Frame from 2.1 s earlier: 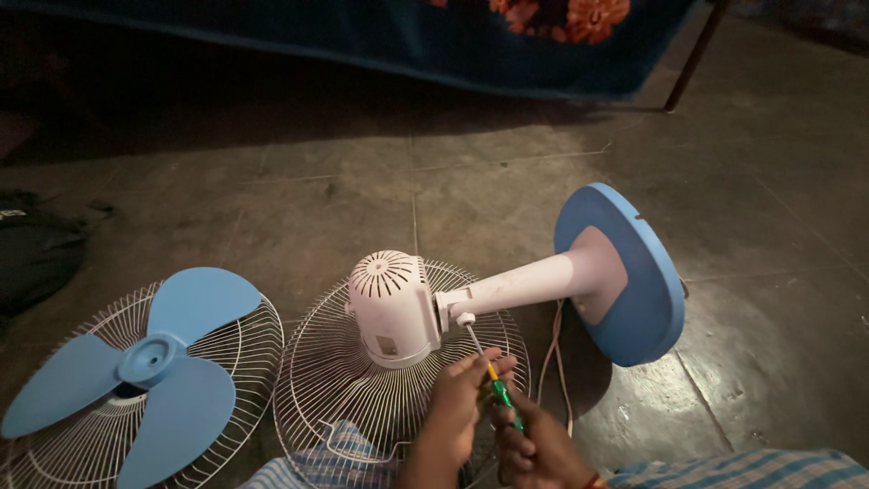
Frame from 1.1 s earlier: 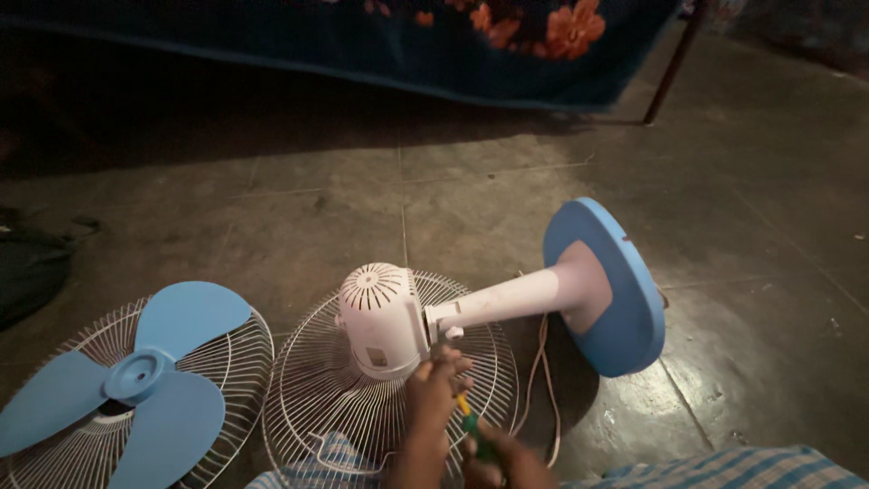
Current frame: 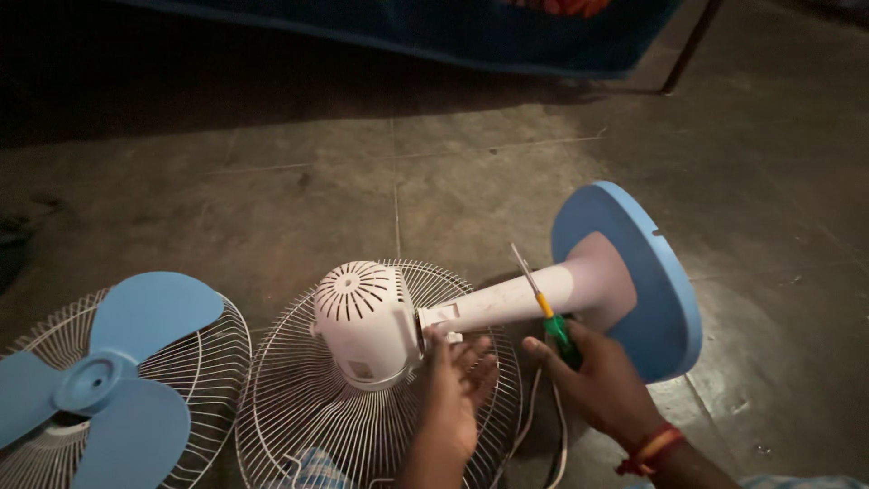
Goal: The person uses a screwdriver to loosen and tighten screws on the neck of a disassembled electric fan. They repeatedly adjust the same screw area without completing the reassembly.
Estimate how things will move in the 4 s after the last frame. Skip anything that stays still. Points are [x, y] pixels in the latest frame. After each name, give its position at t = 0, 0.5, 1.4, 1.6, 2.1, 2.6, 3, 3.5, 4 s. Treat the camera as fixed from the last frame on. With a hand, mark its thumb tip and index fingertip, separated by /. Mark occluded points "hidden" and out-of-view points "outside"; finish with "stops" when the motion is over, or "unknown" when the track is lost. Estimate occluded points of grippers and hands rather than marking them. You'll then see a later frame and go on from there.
green and yellow screwdriver: [545, 304] [541, 311] [535, 314] [531, 317] [507, 340] [518, 287] [506, 262] stops
left hand: [437, 336]/[461, 335] [455, 333]/[454, 339] [446, 328]/[477, 330] [464, 334]/[461, 351] [450, 330]/[457, 325] [449, 339]/[469, 336] [466, 338]/[453, 342] [461, 340]/[457, 335] [456, 338]/[468, 338]
right hand: [532, 345]/[552, 351] [530, 351]/[552, 363] [521, 353]/[548, 367] [517, 358]/[538, 359] [517, 363]/[533, 368] [534, 317]/[538, 290] [506, 287]/[517, 280] stops

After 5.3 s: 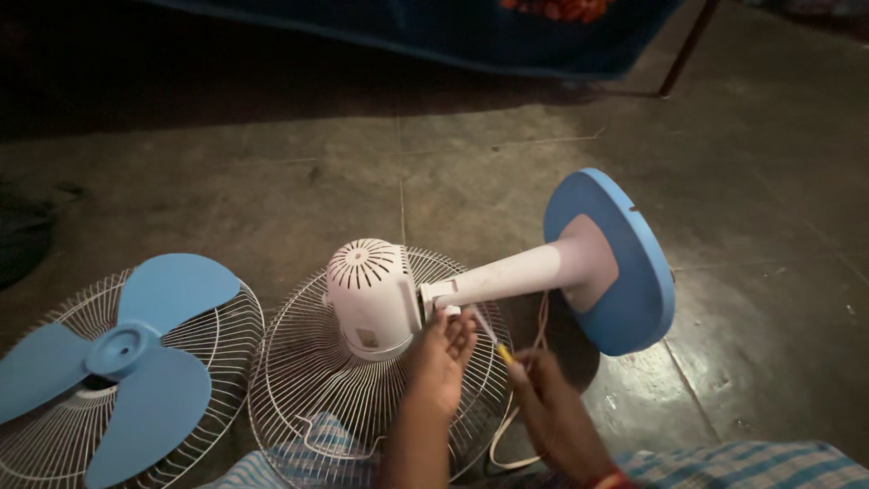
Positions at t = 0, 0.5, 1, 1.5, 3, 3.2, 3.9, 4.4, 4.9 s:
green and yellow screwdriver: [505, 355] [485, 366] [487, 363] [477, 368] [479, 362] [476, 366] [473, 380] [477, 365] [471, 375]
left hand: [442, 314]/[451, 313] [442, 311]/[443, 311] [434, 314]/[446, 314] [439, 317]/[446, 315] [472, 361]/[474, 347] [468, 349]/[472, 348] [469, 362]/[469, 370] [464, 348]/[484, 345] [477, 353]/[469, 362]
right hand: [509, 372]/[513, 362] [489, 386]/[500, 368] [492, 393]/[500, 369] [477, 393]/[486, 384] [479, 398]/[499, 380] [481, 410]/[497, 392] [465, 416]/[493, 387] [491, 392]/[491, 427] [469, 417]/[486, 380]

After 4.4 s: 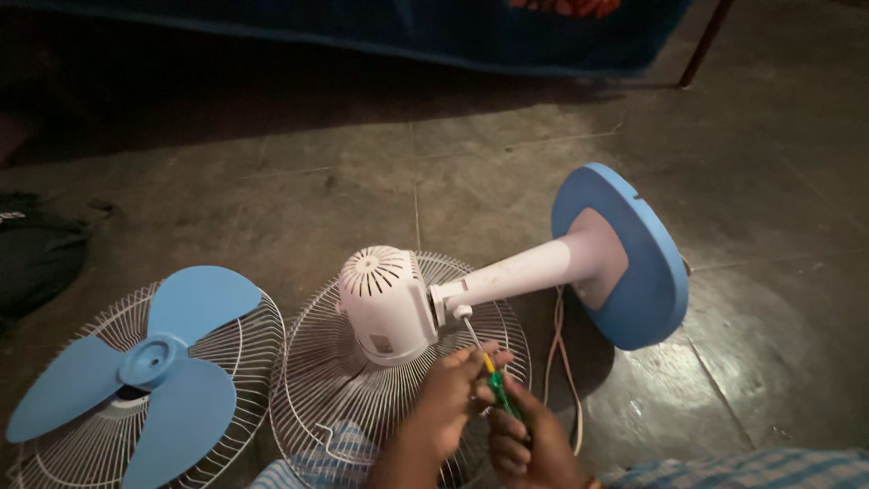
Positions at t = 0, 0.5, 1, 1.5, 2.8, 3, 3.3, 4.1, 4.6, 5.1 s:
left hand: [476, 350]/[496, 346] [488, 354]/[482, 363] [480, 316]/[458, 293] [448, 318]/[440, 296] [457, 314]/[453, 288] stops
right hand: [505, 393]/[506, 429] [482, 418]/[499, 381] [511, 380]/[511, 406] [506, 380]/[502, 399] [492, 380]/[496, 383] [508, 381]/[488, 394] [483, 388]/[495, 374] [498, 379]/[479, 382] [492, 381]/[493, 379] [502, 370]/[480, 375]

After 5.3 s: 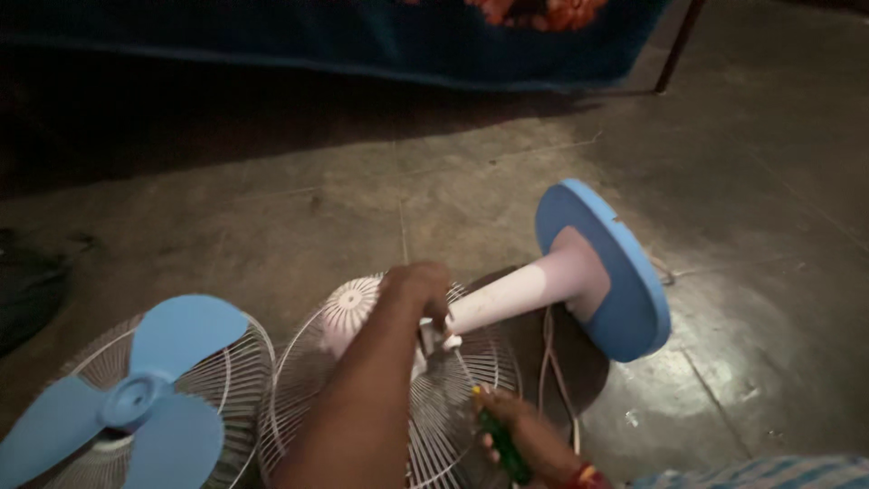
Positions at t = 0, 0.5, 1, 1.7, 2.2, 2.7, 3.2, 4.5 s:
left hand: [437, 332]/[430, 306] [436, 333]/[428, 303] [437, 334]/[428, 305] [439, 335]/[429, 305] [439, 347]/[434, 316] [446, 348]/[437, 313] [436, 339]/[438, 311] [439, 328]/[423, 304]
right hand: [482, 393]/[473, 401] [481, 419]/[477, 385] [478, 403]/[470, 395] [476, 408]/[475, 378] [478, 387]/[456, 380] [462, 421]/[470, 394] [484, 425]/[489, 383] [474, 416]/[481, 387]

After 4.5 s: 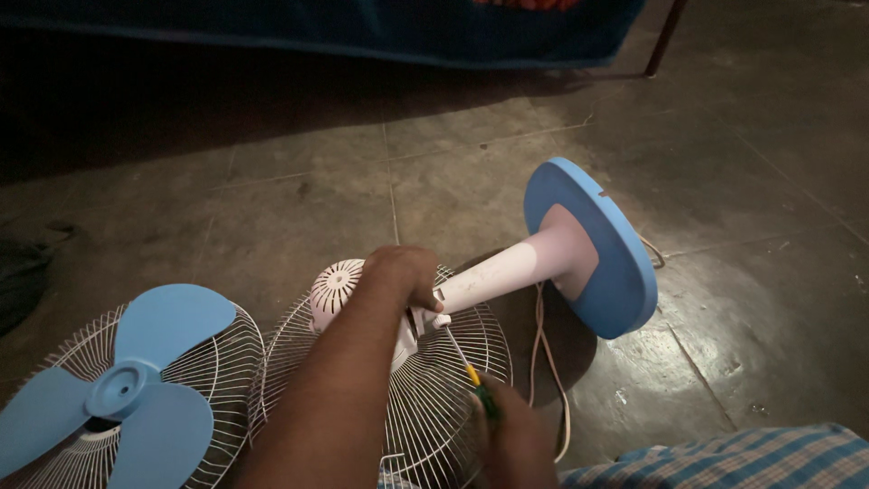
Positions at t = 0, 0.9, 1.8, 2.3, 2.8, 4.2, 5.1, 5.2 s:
right hand: [470, 401]/[478, 373] [488, 384]/[469, 385] [468, 381]/[466, 388] [456, 390]/[468, 373] [462, 379]/[458, 373] [476, 375]/[456, 382] [470, 385]/[476, 369] [465, 383]/[467, 373]

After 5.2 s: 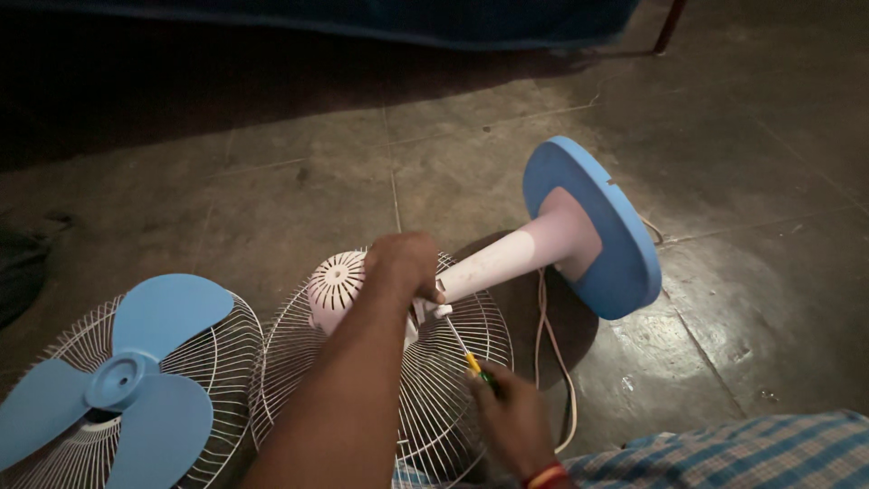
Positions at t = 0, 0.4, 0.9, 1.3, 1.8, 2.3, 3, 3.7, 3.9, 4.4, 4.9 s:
green and yellow screwdriver: [474, 364] [473, 364] [480, 358] [474, 365] [482, 358] [472, 379] [507, 232] [506, 338] [528, 325] [550, 282] [503, 332]
white table fan with blue base: [478, 269] [478, 270] [479, 267] [482, 267] [481, 269] [487, 287] [479, 269] [524, 335] [528, 350] [524, 356] [490, 293]
small white screw knob: [443, 310] [443, 310] [443, 310] [443, 310] [443, 310] [443, 310] [444, 300] [473, 367] [479, 380] [473, 387] [446, 329]
left hand: [439, 306]/[419, 278] [441, 305]/[420, 275] [442, 307]/[418, 278] [439, 304]/[416, 280] [442, 305]/[417, 278] [435, 309]/[422, 283] [432, 309]/[448, 325] [447, 339]/[469, 331] [451, 344]/[475, 336] [456, 340]/[484, 337] [440, 323]/[466, 334]
right hand: [470, 375]/[472, 364] [490, 362]/[470, 375] [483, 376]/[486, 367] [480, 366]/[471, 381] [480, 375]/[485, 360] [477, 373]/[461, 380] [478, 258]/[500, 259] [497, 363]/[509, 329] [514, 333]/[520, 319] [537, 283]/[529, 285] [527, 372]/[506, 317]

